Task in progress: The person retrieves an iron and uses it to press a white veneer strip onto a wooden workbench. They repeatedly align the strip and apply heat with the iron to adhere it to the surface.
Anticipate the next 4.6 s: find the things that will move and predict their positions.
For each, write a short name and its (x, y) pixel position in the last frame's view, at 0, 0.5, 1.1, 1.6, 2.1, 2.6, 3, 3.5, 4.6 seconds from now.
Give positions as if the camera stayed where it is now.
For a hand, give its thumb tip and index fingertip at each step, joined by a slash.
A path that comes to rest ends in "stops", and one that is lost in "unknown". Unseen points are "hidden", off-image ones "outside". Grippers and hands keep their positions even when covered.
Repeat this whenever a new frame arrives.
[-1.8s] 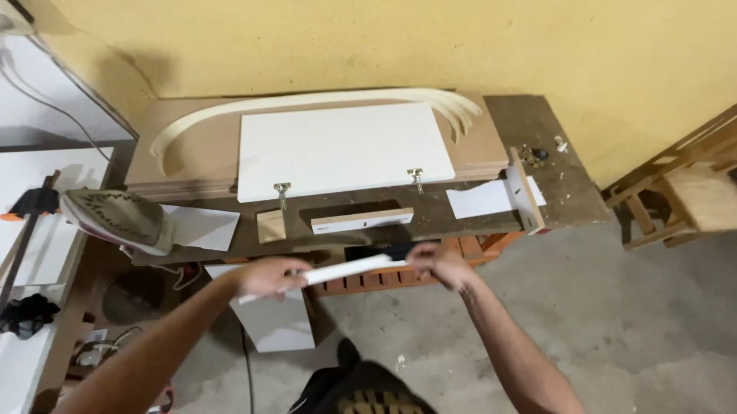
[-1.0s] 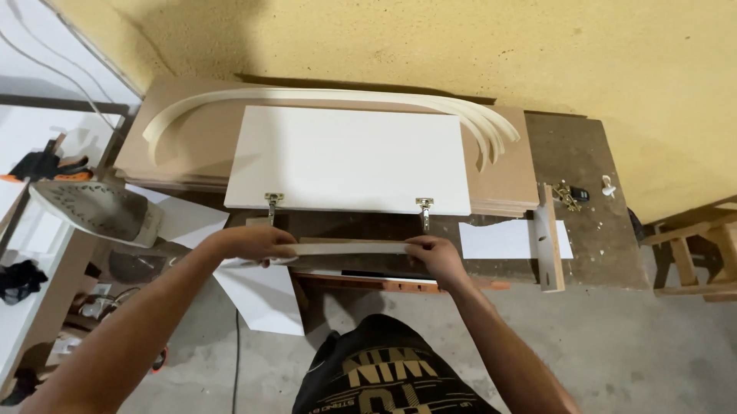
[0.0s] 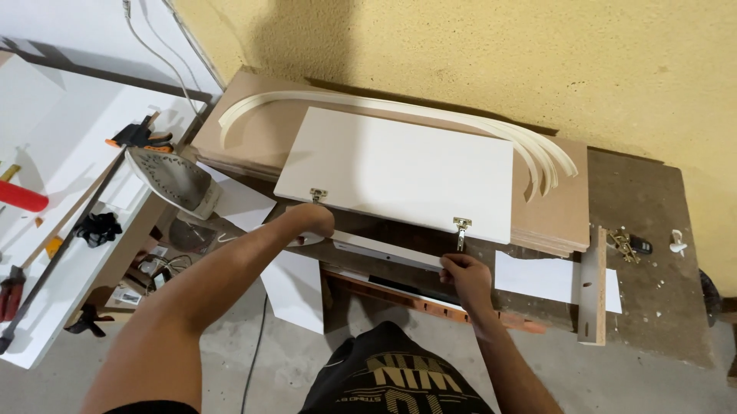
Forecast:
roll of white edge banding: (302, 238) (264, 235) (277, 274) (252, 291) (253, 297) (307, 277) (306, 292) (285, 248) (260, 232)
short white veneer strip: (387, 250) (385, 254) (388, 247) (360, 248) (422, 161) stops
short white veneer strip: hidden hidden hidden hidden hidden hidden (339, 294) (378, 251) (365, 263)
left hand: (329, 232)/(324, 229) (326, 234)/(315, 237) (291, 271)/(316, 257) (267, 283)/(287, 266) (250, 271)/(269, 262) (317, 289)/(322, 266) (326, 298)/(341, 286) (321, 245)/(315, 251) (317, 234)/(312, 241)
right hand: (441, 260)/(445, 259) (438, 274)/(440, 271) (464, 224)/(461, 222) (422, 215)/(419, 214) (435, 196)/(434, 195) (321, 283)/(319, 278) (354, 291)/(353, 294) (443, 262)/(446, 262) (404, 287)/(402, 281)

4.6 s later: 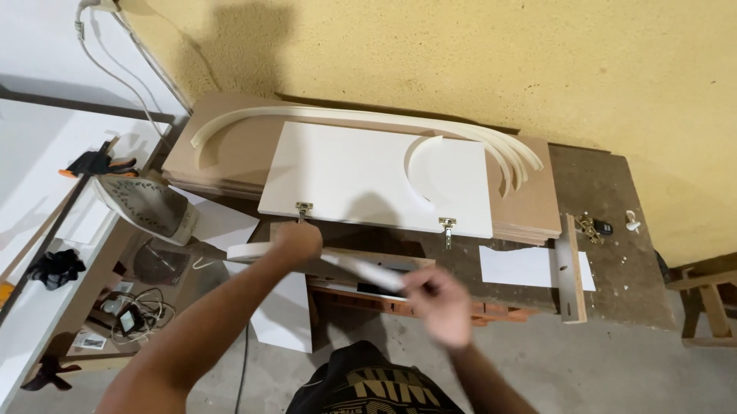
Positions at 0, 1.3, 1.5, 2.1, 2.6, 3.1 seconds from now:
roll of white edge banding: (251, 252) outside outside outside outside outside
left hand: (309, 247)/(305, 255) outside outside outside outside outside
right hand: (407, 288)/(405, 282) (281, 257)/(285, 247) outside outside outside outside

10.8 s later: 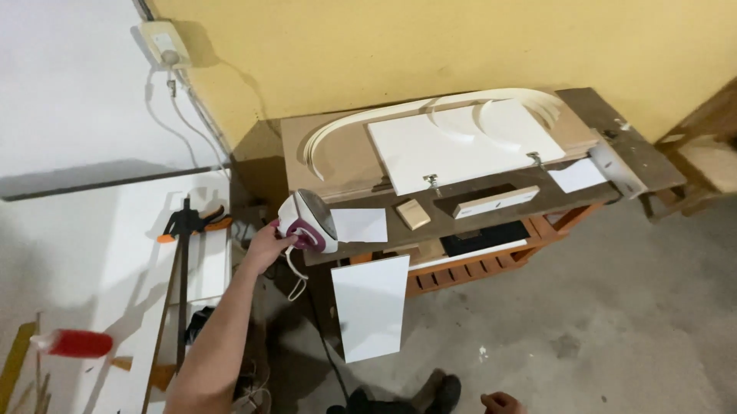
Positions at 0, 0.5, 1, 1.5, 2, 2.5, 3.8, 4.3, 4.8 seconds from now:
short white veneer strip: (478, 122) (478, 122) (478, 122) (478, 122) (478, 122) (478, 122) (478, 122) (476, 120) (507, 184)
white and purple clothes iron: (306, 222) (394, 237) (535, 231) (587, 276) (605, 313) (616, 306) (559, 322) (586, 292) (615, 260)
white paper sheet: (355, 224) (355, 224) (355, 224) (341, 219) (392, 147) (421, 152) stops
narrow white-faced board: (496, 202) (496, 202) (496, 202) (496, 202) (496, 202) (500, 197) (352, 217) (347, 214) (347, 214)
left hand: (297, 239)/(291, 231) (398, 270)/(376, 269) (532, 261)/(516, 248) (385, 254)/(371, 217) (386, 156)/(400, 138) (488, 179)/(492, 156) (375, 221)/(370, 203) (481, 141)/(485, 141) (516, 178)/(507, 185)

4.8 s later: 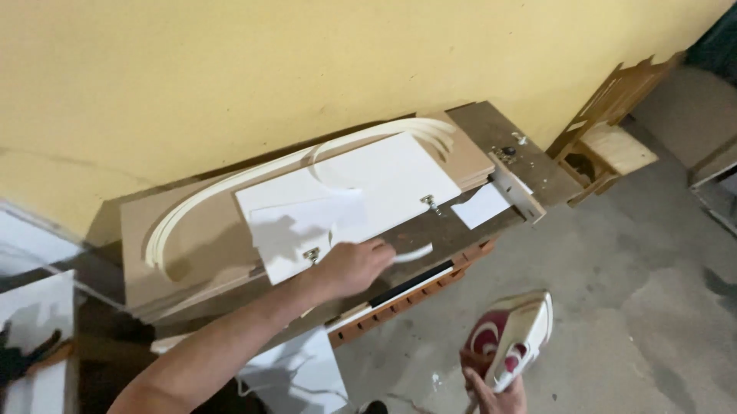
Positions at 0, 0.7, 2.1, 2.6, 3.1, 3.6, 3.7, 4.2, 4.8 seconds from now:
short white veneer strip: (386, 260) (207, 404) (230, 323) (218, 328) (227, 325) stops
white and purple clothes iron: (510, 339) (295, 365) (381, 259) (372, 260) stops
left hand: (389, 261)/(381, 268) outside/(207, 405) (242, 332)/(246, 323) (241, 330)/(243, 326) (164, 350)/(178, 342) (154, 355)/(162, 350) (157, 355)/(165, 350) (161, 356)/(167, 353) (253, 234)/(238, 230)
right hand: (455, 360)/(468, 343) (259, 404)/(276, 392) (344, 269)/(357, 271) (267, 329)/(263, 311) (269, 326)/(259, 318) (271, 329)/(265, 322) (274, 327)/(270, 320) stops

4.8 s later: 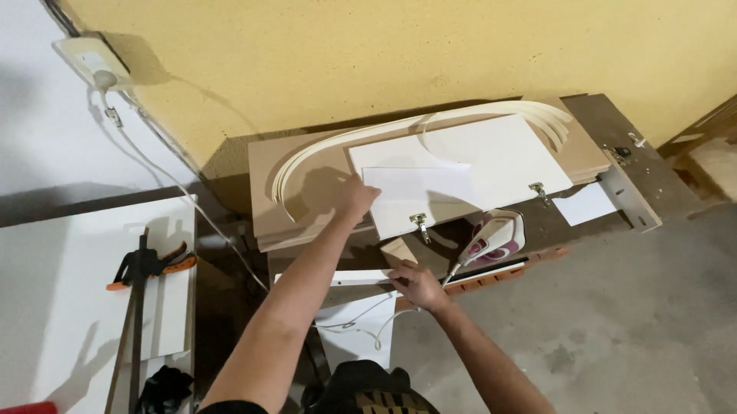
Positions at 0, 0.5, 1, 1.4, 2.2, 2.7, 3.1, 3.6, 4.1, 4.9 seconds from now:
white paper sheet: (417, 184) (346, 207) (332, 277) (334, 277) (347, 277) (344, 277) (339, 282) (337, 280) (331, 279) (328, 284)
left hand: (377, 193)/(361, 187) (298, 221)/(292, 217) (283, 282)/(275, 278) (321, 278)/(321, 275) (362, 283)/(354, 292) (361, 283)/(362, 285) (300, 284)/(303, 283) (295, 288)/(301, 277) (287, 287)/(288, 285) (281, 280)/(278, 275)
right hand: (389, 281)/(388, 277) (391, 283)/(389, 276) (390, 285)/(388, 280) (392, 283)/(390, 278) (389, 280)/(384, 274) (381, 282)/(378, 276) (378, 281)/(379, 280) (376, 283)/(377, 280) (378, 282)/(374, 277) (374, 277)/(369, 274)

